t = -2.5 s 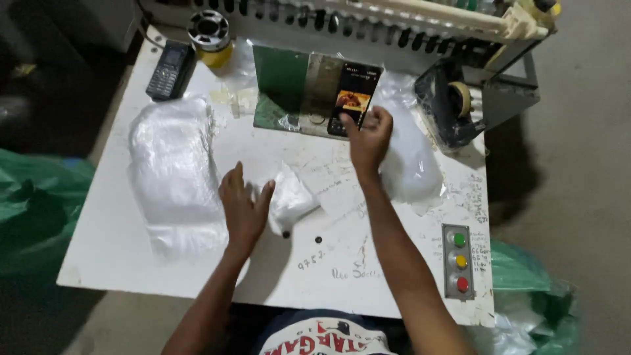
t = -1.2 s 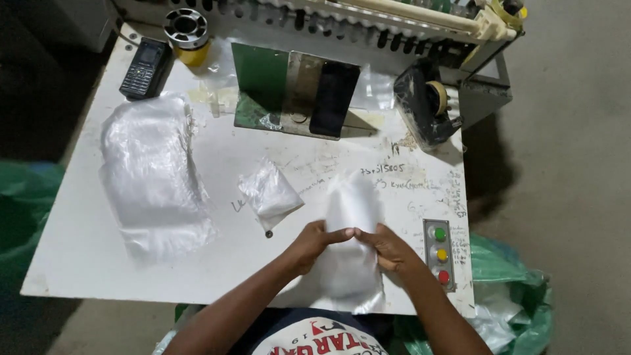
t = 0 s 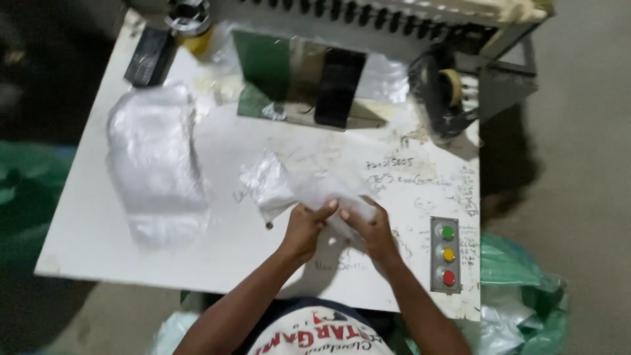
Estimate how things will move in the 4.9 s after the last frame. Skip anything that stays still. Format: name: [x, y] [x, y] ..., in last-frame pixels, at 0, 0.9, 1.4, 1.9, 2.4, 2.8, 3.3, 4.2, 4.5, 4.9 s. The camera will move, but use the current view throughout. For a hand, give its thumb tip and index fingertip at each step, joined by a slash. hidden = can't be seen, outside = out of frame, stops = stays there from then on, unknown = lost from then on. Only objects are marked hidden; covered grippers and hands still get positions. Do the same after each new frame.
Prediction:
bundle of clear plastic bags: [333, 202] [388, 211] [384, 229] [366, 218] [380, 200] [365, 178] [375, 180] [342, 193] [365, 236] [331, 256]
single clear plastic bag: hidden [306, 205] [365, 201] [375, 202] [368, 182] [361, 170] hidden hidden hidden hidden
left hand: [347, 198]/[338, 199] [290, 201]/[299, 191] [363, 201]/[351, 192] [353, 210]/[349, 208] [360, 213]/[371, 198] [364, 197]/[369, 193] [372, 229]/[377, 227] [364, 226]/[365, 215] [360, 213]/[362, 217] [335, 232]/[334, 233]
right hand: [336, 214]/[341, 199] [389, 221]/[404, 211] [380, 247]/[377, 227] [371, 222]/[378, 219] [380, 211]/[389, 202] [376, 197]/[377, 196] [385, 197]/[362, 194] [401, 182]/[407, 162] [360, 242]/[362, 234] [346, 235]/[345, 228]

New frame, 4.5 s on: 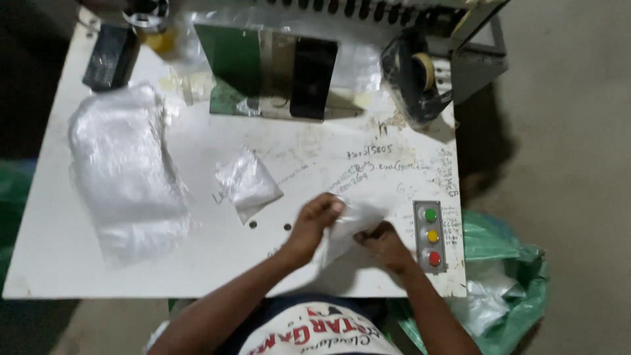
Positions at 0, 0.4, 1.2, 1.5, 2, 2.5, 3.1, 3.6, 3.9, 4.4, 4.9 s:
small packet of folded plastic bags: [247, 185] [247, 185] [247, 185] [247, 185] [247, 185] [247, 185] [251, 199] [528, 311] hidden hidden hidden
bundle of clear plastic bags: [350, 227] [318, 250] [305, 197] [322, 188] [313, 185] [318, 202] [256, 191] [535, 307] hidden hidden hidden
left hand: [343, 204]/[346, 208] [321, 225]/[320, 226] [306, 202]/[304, 203] [315, 200]/[316, 192] [328, 201]/[331, 201] [314, 196]/[315, 198] [251, 189]/[245, 186] [313, 198]/[311, 192] [311, 204]/[309, 196] [307, 197]/[305, 189] [141, 65]/[154, 102]
right hand: [347, 233]/[348, 224] [332, 227]/[330, 220] [451, 114]/[447, 123] [443, 77]/[436, 89] [433, 141]/[433, 146] [324, 190]/[330, 193] [243, 215]/[253, 180] [476, 288]/[486, 283] [520, 298]/[511, 300] [365, 123]/[365, 121] [372, 115]/[381, 113]

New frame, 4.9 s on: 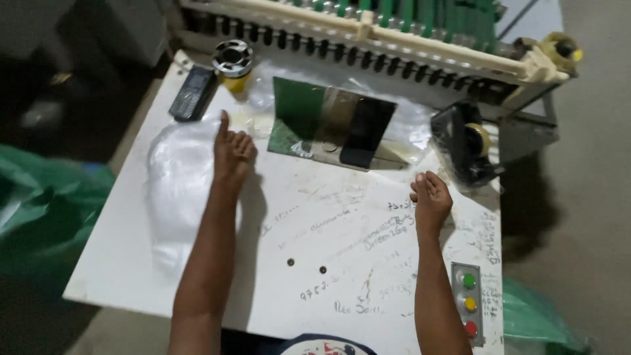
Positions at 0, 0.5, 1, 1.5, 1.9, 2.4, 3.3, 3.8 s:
bundle of clear plastic bags: hidden hidden hidden hidden hidden hidden [247, 89] [317, 255]
bundle of clear plastic bags: hidden hidden hidden hidden hidden hidden [408, 157] [394, 211]
left hand: [225, 111]/[228, 142] [254, 91]/[259, 103] [258, 98]/[260, 103] [259, 99]/[259, 103] [244, 71]/[259, 91] [250, 54]/[268, 58] [250, 101]/[233, 93] [315, 244]/[319, 219]
right hand: [420, 176]/[428, 175] [451, 176]/[459, 184] [459, 169]/[480, 177] [445, 172]/[476, 174] [421, 158]/[433, 157] [434, 119]/[424, 140] [422, 168]/[415, 154] [327, 261]/[332, 243]

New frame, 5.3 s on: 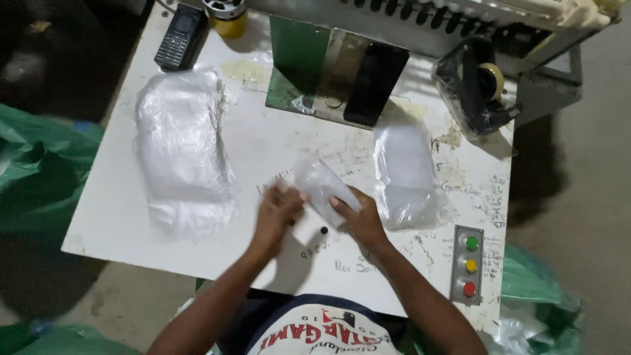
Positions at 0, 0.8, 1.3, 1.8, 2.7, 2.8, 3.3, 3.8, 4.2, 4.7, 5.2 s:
bundle of clear plastic bags: [325, 191] [336, 225] [417, 223] [358, 224] [351, 212] [360, 206] [349, 166] [310, 194] [326, 191] [311, 191] [329, 238]
single clear plastic bag: hidden [196, 211] [344, 215] [324, 200] [348, 185] [354, 183] hidden hidden hidden hidden hidden
left hand: [309, 190]/[295, 186] [172, 204]/[171, 206] [317, 191]/[338, 200] [297, 190]/[303, 191] [326, 195]/[334, 187] [339, 205]/[352, 196] [359, 218]/[362, 216] [317, 195]/[318, 171] [304, 199]/[307, 176] [336, 213]/[339, 208] [320, 217]/[319, 208]
right hand: [329, 198]/[333, 187] [339, 230]/[345, 213] [411, 227]/[423, 210] [378, 243]/[350, 223] [345, 222]/[345, 207] [358, 208]/[356, 200] [362, 188]/[361, 192] [331, 186]/[332, 189] [268, 184]/[276, 146] [376, 172]/[374, 156] [357, 219]/[358, 210]

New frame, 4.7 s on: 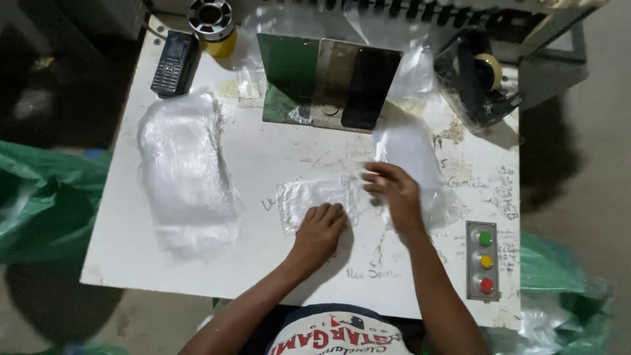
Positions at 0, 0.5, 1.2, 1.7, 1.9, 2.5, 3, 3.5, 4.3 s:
bundle of clear plastic bags: [315, 203] [337, 251] [339, 273] [316, 193] [321, 190] [328, 196] [302, 154] [294, 153] [294, 153]
bundle of clear plastic bags: [409, 166] [409, 166] [409, 166] [409, 166] [409, 166] [409, 166] [406, 177] [392, 203] [352, 197]
left hand: [343, 224]/[345, 218] [326, 230]/[324, 221] [338, 255]/[328, 250] [310, 207]/[309, 205] [317, 206]/[316, 205] [344, 211]/[343, 216] [270, 153]/[273, 155] [358, 209]/[328, 172] [337, 217]/[330, 224]
right hand: [378, 181]/[375, 165] [364, 229]/[363, 220] [345, 255]/[350, 258] [535, 76]/[504, 98] [516, 84]/[516, 86] [350, 203]/[355, 213] [409, 158]/[438, 146] [385, 201]/[396, 189] [379, 216]/[373, 193]

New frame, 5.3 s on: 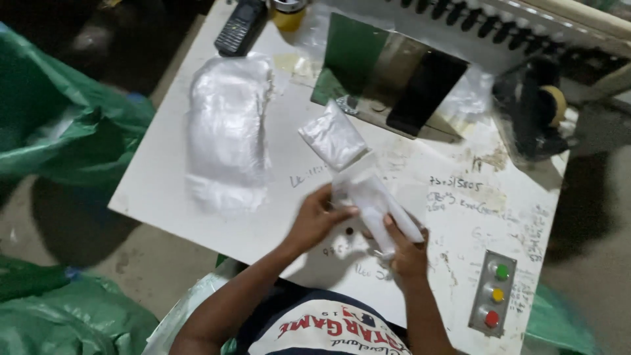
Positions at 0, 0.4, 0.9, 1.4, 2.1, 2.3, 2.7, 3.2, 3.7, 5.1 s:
bundle of clear plastic bags: [379, 209] [395, 216] [435, 234] [507, 244] [457, 244] [477, 253] [439, 231] [447, 188] [427, 186] [371, 250]
single clear plastic bag: hidden [236, 187] [312, 185] stops
single clear plastic bag: hidden hidden [235, 193] [385, 224] [406, 209] [412, 210] [436, 214] hidden hidden hidden
left hand: [360, 214]/[352, 190] [224, 184]/[221, 183] [215, 186]/[210, 187] [373, 200]/[380, 209] [388, 193]/[387, 190] [391, 201]/[388, 193] [393, 208]/[394, 211] [418, 197]/[417, 197] [416, 235]/[420, 231] [374, 226]/[373, 208]
right hand: [369, 227]/[374, 208] [394, 224]/[405, 205] [436, 236]/[439, 222] [504, 245]/[523, 254] [442, 254]/[452, 243] [462, 255]/[465, 255] [422, 228]/[429, 223] [430, 212]/[438, 200] [424, 209]/[408, 207] [397, 241]/[401, 224]

